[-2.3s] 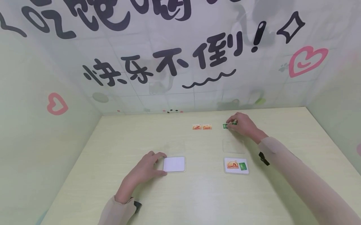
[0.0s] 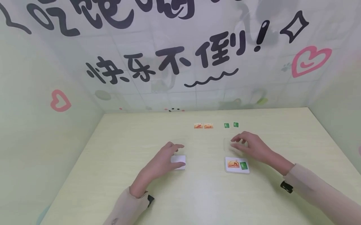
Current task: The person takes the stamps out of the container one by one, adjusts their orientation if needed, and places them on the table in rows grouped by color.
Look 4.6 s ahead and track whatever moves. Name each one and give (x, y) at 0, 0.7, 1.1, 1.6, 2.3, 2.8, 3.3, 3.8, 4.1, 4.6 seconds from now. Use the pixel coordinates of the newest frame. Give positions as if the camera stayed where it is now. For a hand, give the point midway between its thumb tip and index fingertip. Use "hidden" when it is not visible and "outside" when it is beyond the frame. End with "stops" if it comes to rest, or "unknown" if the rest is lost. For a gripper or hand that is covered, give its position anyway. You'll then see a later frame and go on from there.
left hand: (179, 156) (198, 155) (209, 158) (216, 159) (221, 162) (221, 164) stops
right hand: (227, 144) (228, 148) (230, 152) (230, 156) (230, 164) (230, 165) (230, 165) (230, 165) (230, 164) (231, 162)

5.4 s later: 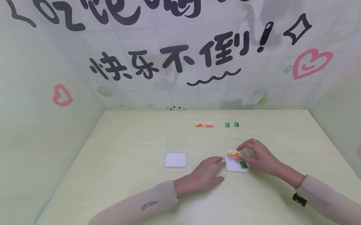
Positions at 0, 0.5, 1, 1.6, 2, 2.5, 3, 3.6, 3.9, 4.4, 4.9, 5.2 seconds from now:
orange stamp: (234, 154) (231, 149) (227, 143) (220, 137) (216, 134) (211, 132) (207, 128) (203, 126) (200, 124) (198, 123) (194, 122) (192, 123)
left hand: (219, 170) (219, 175) (219, 177) stops
right hand: (232, 155) (229, 151) (226, 145) (219, 138) (214, 135) (209, 132) (205, 129) (201, 126) (199, 124) (195, 122) (191, 122) (189, 123)

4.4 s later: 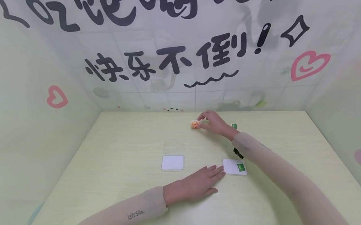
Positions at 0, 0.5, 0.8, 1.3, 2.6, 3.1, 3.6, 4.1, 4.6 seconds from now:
orange stamp: (195, 124) (192, 124) (189, 125) (189, 125) stops
right hand: (193, 124) (188, 124) (186, 125) (185, 125) (184, 127) (184, 126) (186, 125) (188, 125) (192, 125)

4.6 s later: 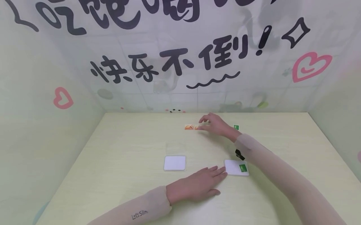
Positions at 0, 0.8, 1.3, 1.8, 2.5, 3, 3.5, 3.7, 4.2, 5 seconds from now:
left hand: (218, 183) (220, 180) (221, 177) (222, 169) stops
right hand: (194, 126) (203, 129) (212, 133) (220, 138) (227, 147) (234, 157) (237, 164) (238, 166) stops

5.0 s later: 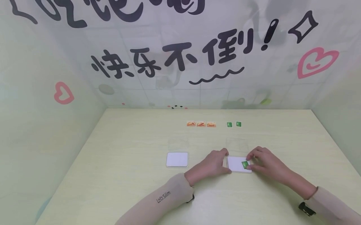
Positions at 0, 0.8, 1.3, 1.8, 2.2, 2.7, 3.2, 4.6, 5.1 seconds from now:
green stamp: (245, 165) (246, 164) (246, 163) (244, 163) (244, 163) (245, 161) (246, 160) (246, 149) (247, 147)
right hand: (241, 165) (241, 166) (241, 166) (238, 165) (238, 163) (239, 162) (240, 158) (241, 148) (241, 145)

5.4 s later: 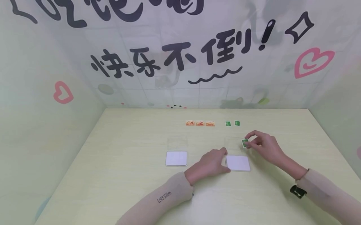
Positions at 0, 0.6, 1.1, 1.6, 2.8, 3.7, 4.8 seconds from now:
green stamp: (245, 143) (244, 141) (244, 140) (243, 138) (240, 134) (236, 130) (229, 125)
right hand: (240, 142) (239, 139) (239, 138) (238, 136) (235, 133) (231, 128) (225, 123)

